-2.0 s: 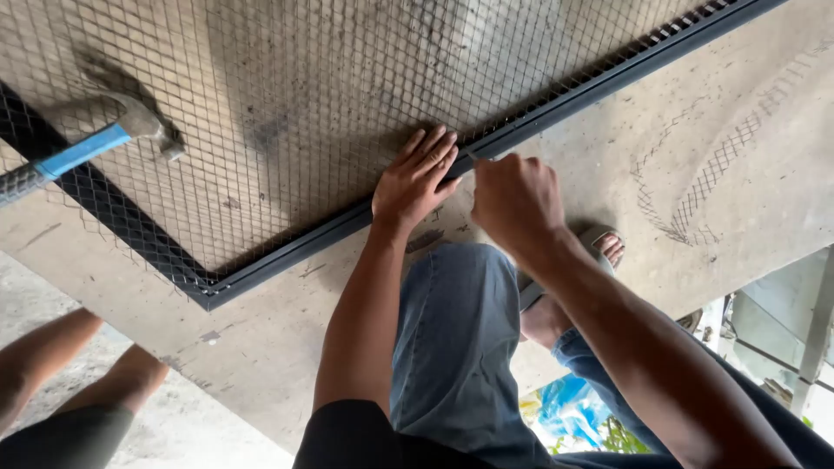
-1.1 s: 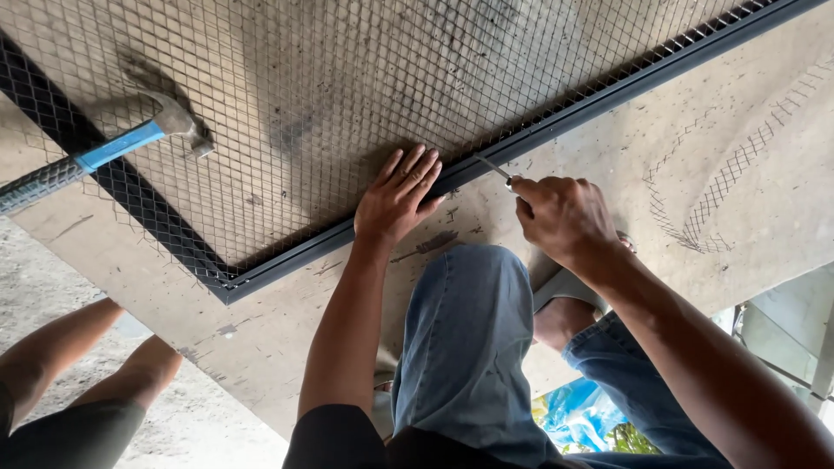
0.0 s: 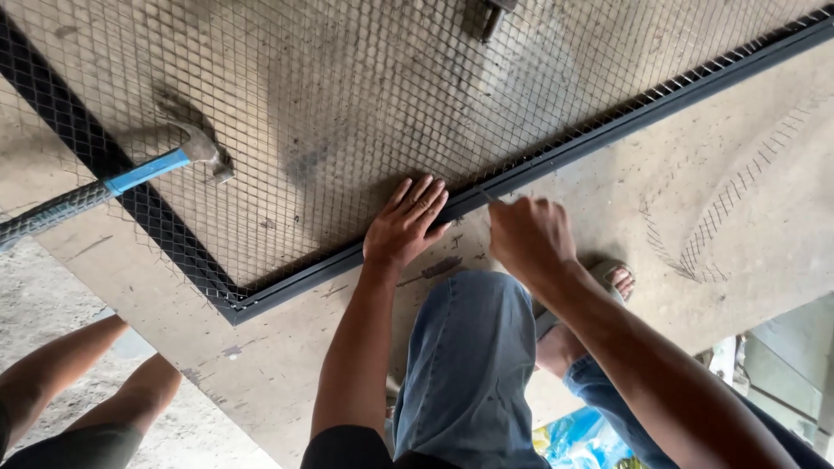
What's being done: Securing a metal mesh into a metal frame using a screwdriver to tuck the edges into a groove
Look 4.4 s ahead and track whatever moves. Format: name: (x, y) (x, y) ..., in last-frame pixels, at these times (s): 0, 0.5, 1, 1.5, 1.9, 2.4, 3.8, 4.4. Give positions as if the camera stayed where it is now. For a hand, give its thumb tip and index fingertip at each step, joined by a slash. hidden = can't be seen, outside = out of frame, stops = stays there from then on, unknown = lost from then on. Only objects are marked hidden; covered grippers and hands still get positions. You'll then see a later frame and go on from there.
black-handled flathead screwdriver: (493, 202) (513, 210) (510, 204) (502, 221) (496, 226) (493, 226) (492, 225) (499, 224)
right hand: (504, 227)/(496, 223) (526, 227)/(514, 213) (528, 220)/(516, 208) (515, 238)/(500, 226) (510, 243)/(494, 230) (509, 242)/(491, 229) (500, 240)/(490, 229) (515, 244)/(501, 230)

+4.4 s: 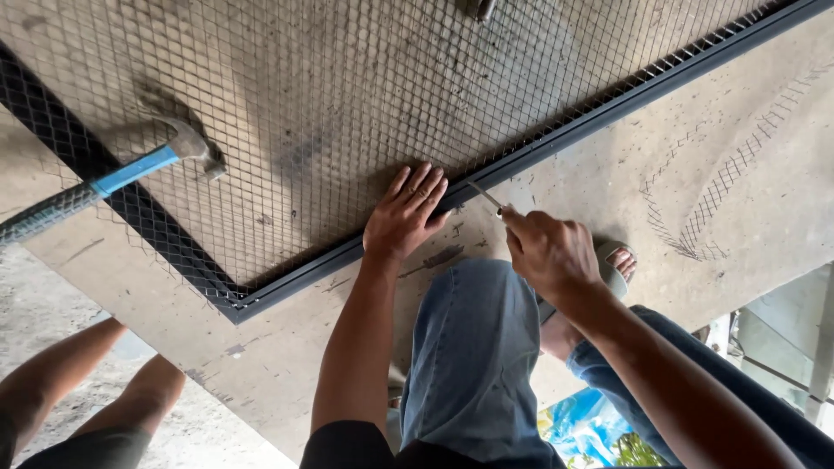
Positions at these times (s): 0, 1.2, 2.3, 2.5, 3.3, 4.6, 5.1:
black-handled flathead screwdriver: (502, 212) (499, 218) (489, 198) (487, 204) (486, 226) (474, 267) (433, 263)
left hand: (450, 210)/(447, 178) (449, 209)/(447, 180) (449, 209)/(447, 182) (449, 207)/(445, 178) (413, 233)/(411, 202) (343, 259)/(308, 237) (386, 253)/(369, 213)
right hand: (518, 232)/(504, 218) (519, 231)/(501, 224) (503, 214)/(499, 213) (502, 224)/(489, 210) (502, 244)/(488, 231) (484, 282)/(479, 272) (441, 274)/(436, 265)

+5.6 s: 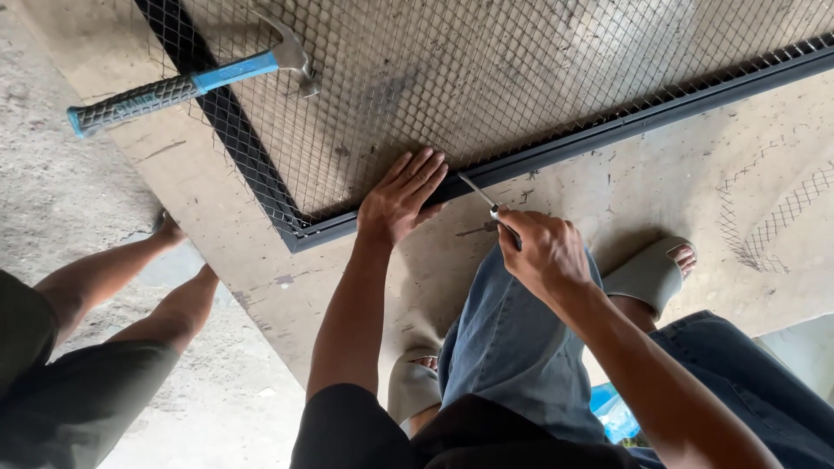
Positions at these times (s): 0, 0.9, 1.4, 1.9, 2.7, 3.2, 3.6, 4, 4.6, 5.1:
black-handled flathead screwdriver: (496, 212) (482, 216) (476, 215) (488, 187) (512, 202) (740, 240) (716, 183) (749, 160) outside outside
left hand: (447, 201)/(449, 166) (447, 202)/(448, 166) (445, 202)/(447, 165) (443, 200)/(446, 166) (445, 207)/(447, 171) (551, 174)/(535, 117) (686, 123)/(736, 38) (719, 97)/(742, 46) (738, 92)/(764, 43) (748, 91)/(771, 46)
right hand: (503, 225)/(496, 215) (489, 229)/(482, 219) (481, 233)/(476, 223) (496, 189)/(490, 187) (527, 221)/(518, 214) (756, 264)/(737, 235) (728, 194)/(714, 191) (762, 169)/(749, 161) outside outside

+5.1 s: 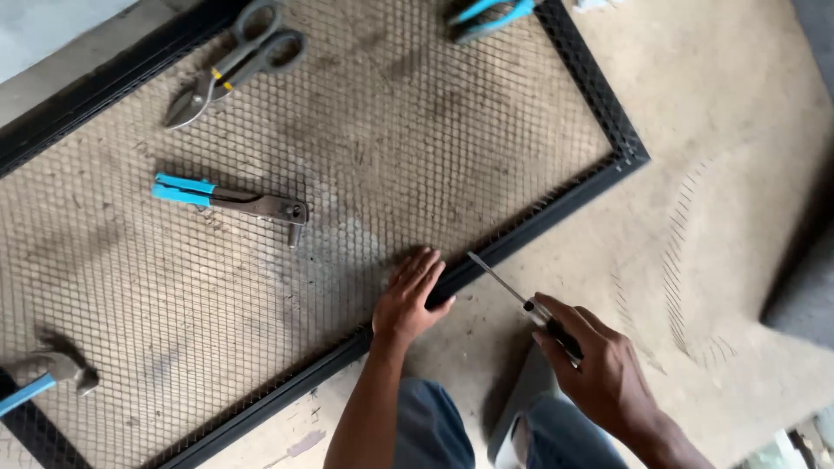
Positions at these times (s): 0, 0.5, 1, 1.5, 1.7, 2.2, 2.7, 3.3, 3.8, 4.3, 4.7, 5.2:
black-handled flathead screwdriver: (533, 307) (487, 218) (495, 237) (512, 223) (518, 232) (520, 233) (520, 267) (511, 283) (509, 278) (499, 251) (520, 275) (514, 274)
left hand: (455, 291)/(442, 261) (393, 122)/(388, 117) (398, 26)/outside (419, 123)/(402, 91) (456, 205)/(442, 167) (484, 276)/(476, 217) (484, 276)/(480, 221) stops
right hand: (539, 338)/(537, 297) (493, 228)/(498, 210) (504, 240)/(494, 225) (512, 227)/(505, 207) (519, 241)/(522, 228) (522, 254)/(525, 228) (529, 281)/(524, 278) (519, 302)/(514, 292) (516, 296)/(516, 295) (504, 263)/(504, 255) (530, 295)/(514, 278) (523, 293)/(510, 276)

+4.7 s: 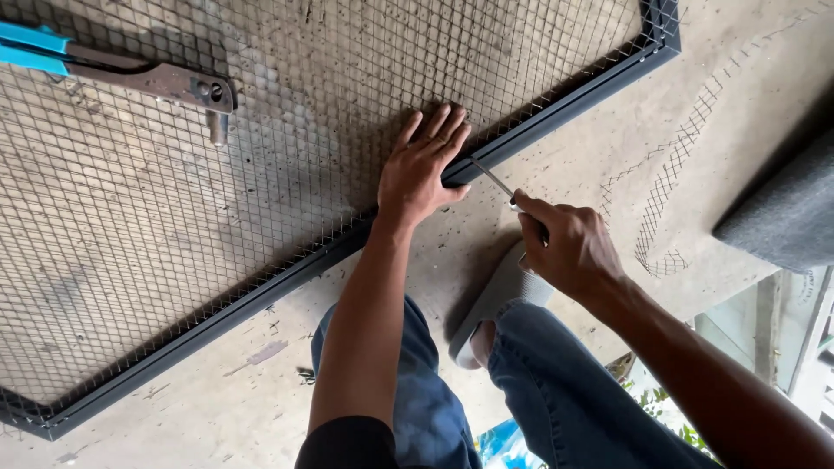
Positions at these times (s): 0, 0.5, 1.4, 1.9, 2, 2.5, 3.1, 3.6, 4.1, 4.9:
black-handled flathead screwdriver: (516, 201) (508, 198) (492, 172) (507, 194) (503, 198) (490, 214) (473, 178) (500, 197) (482, 220) (478, 200)
left hand: (467, 182)/(471, 123) (467, 183)/(471, 123) (464, 182)/(470, 124) (466, 185)/(468, 125) (466, 186)/(468, 125) (465, 188)/(468, 126) (466, 180)/(469, 123) (436, 211)/(417, 144) (437, 206)/(426, 165) (437, 206)/(426, 172)
right hand: (524, 225)/(508, 203) (515, 221)/(503, 200) (499, 200)/(494, 185) (513, 217)/(502, 187) (513, 221)/(501, 193) (497, 236)/(485, 212) (483, 193)/(484, 181) (514, 213)/(498, 192) (495, 234)/(477, 215) (487, 216)/(477, 209)

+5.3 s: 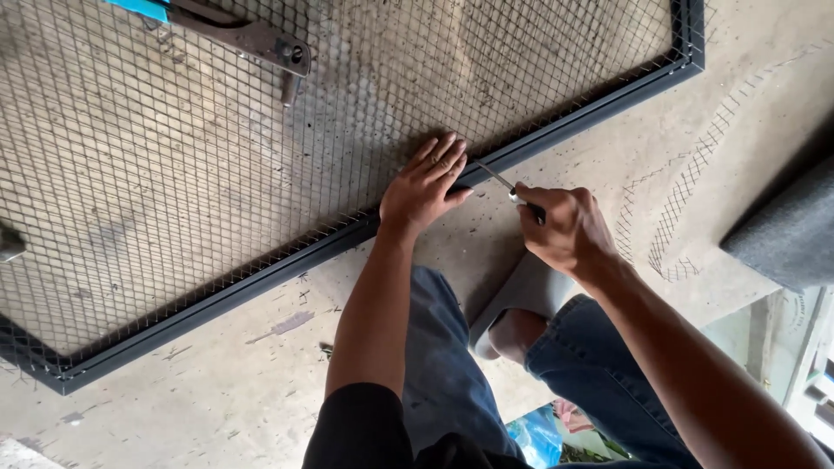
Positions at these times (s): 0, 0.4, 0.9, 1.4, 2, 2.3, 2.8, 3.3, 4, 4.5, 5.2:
black-handled flathead screwdriver: (515, 194) (515, 198) (498, 187) (502, 204) (485, 215) (484, 207) (501, 199) (492, 192) (491, 211) (486, 216) (480, 216)
left hand: (473, 189)/(467, 155) (473, 188)/(466, 156) (471, 187)/(465, 155) (445, 203)/(447, 163) stops
right hand: (531, 210)/(508, 191) (528, 217)/(508, 193) (508, 206)/(497, 195) (509, 223)/(497, 206) (488, 236)/(483, 216) (487, 230)/(481, 214) (510, 217)/(498, 203) (499, 201)/(492, 190) (503, 232)/(485, 212) (497, 236)/(483, 212) (486, 235)/(477, 214)

